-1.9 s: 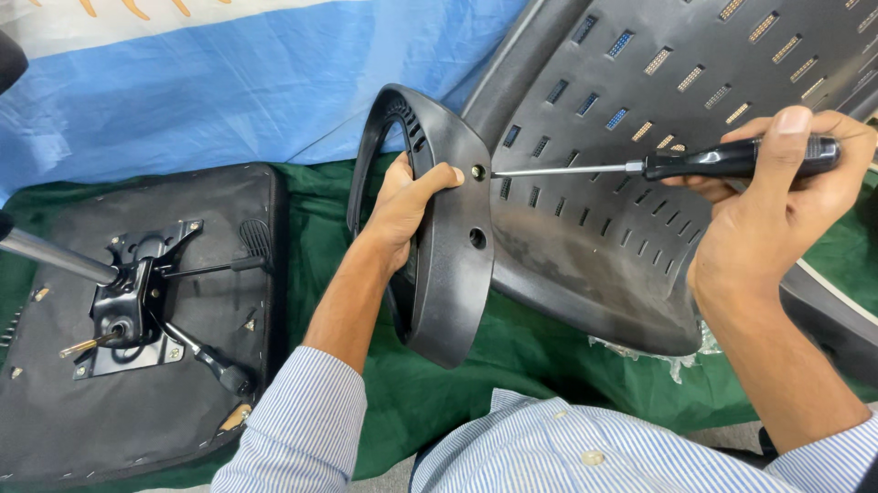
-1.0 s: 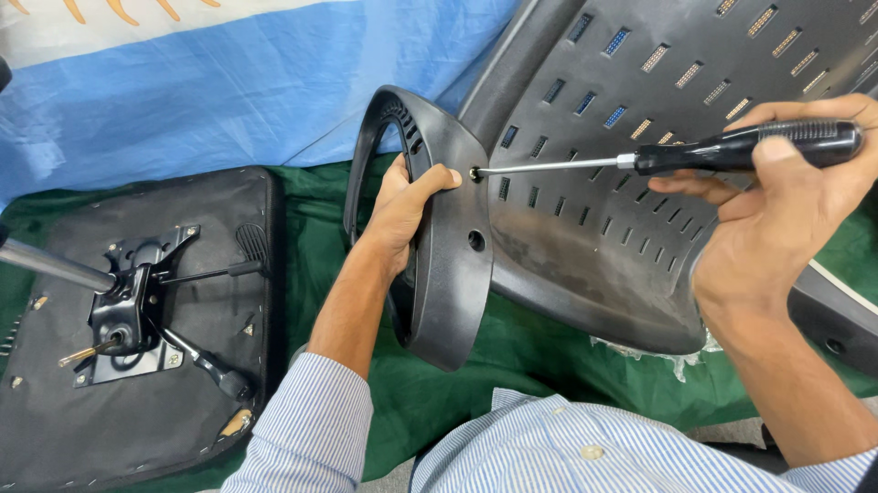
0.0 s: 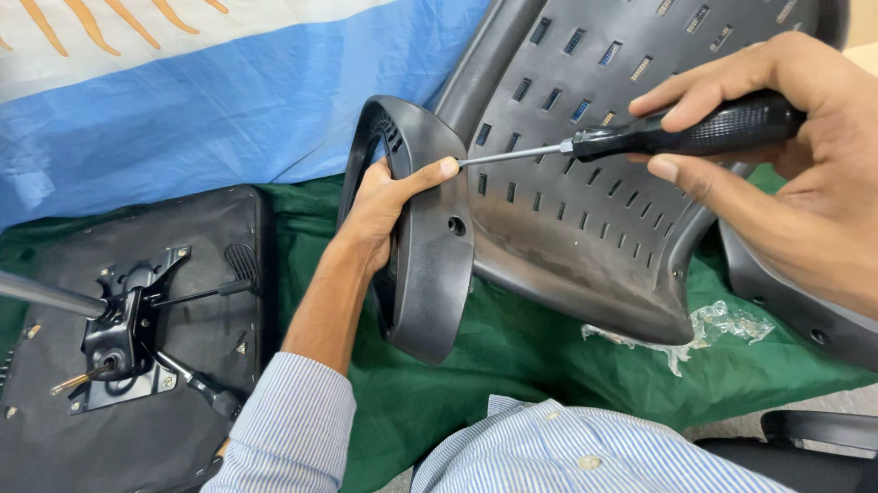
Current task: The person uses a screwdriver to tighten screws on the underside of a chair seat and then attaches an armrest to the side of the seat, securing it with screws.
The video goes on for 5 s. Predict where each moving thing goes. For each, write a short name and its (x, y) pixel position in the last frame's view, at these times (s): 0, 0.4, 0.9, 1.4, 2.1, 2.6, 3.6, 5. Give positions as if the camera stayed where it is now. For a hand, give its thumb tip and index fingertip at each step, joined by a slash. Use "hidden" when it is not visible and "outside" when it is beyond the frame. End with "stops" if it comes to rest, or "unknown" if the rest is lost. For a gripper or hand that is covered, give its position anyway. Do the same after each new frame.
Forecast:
black-handled screwdriver: (645, 137) (627, 109) (605, 140) (579, 137) (591, 101) (590, 117) (580, 103) (575, 96)
black plastic loop armrest: (423, 227) (413, 237) (412, 244) (411, 241) (416, 243) (422, 235) stops
small metal screw: (458, 164) (448, 177) (449, 186) (448, 183) (456, 187) (459, 177) stops
left hand: (446, 170)/(438, 157) (441, 187)/(437, 170) (438, 198)/(422, 171) (440, 194)/(430, 167) (449, 198)/(435, 173) (464, 216)/(440, 175) (462, 213)/(446, 182) (463, 209)/(436, 169)
right hand: (665, 155)/(685, 101) (636, 122)/(682, 54) (614, 161)/(624, 86) (540, 168)/(560, 108) (528, 137)/(558, 81) (524, 157)/(527, 128) (494, 146)/(505, 120) (527, 146)/(511, 87)

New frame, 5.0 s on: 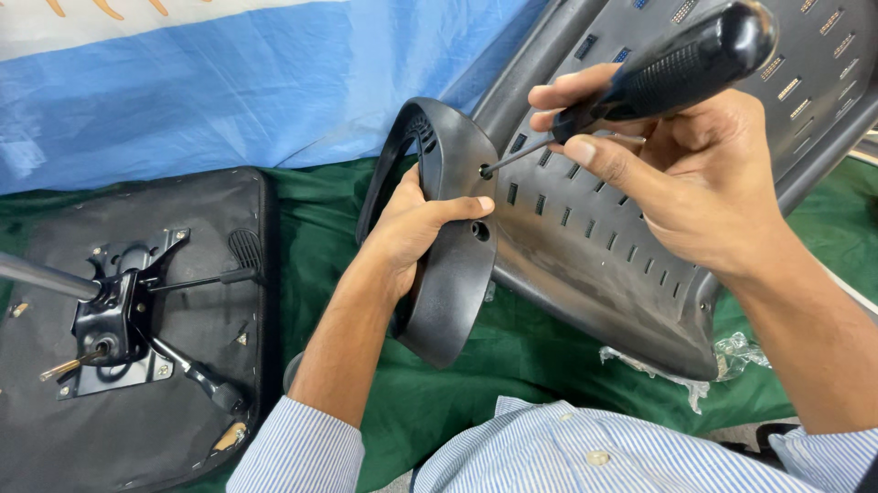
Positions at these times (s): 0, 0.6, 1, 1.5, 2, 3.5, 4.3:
black-handled screwdriver: (628, 96) (652, 116) (642, 124) (658, 107) (644, 96) (619, 173) (636, 120)
left hand: (486, 207)/(456, 164) (485, 199)/(463, 163) (480, 194)/(458, 162) stops
right hand: (571, 146)/(560, 82) (553, 107)/(614, 100) (558, 168)/(578, 101) (595, 141)/(612, 101) (575, 141)/(575, 110) (572, 199)/(566, 158) (586, 158)/(568, 124)

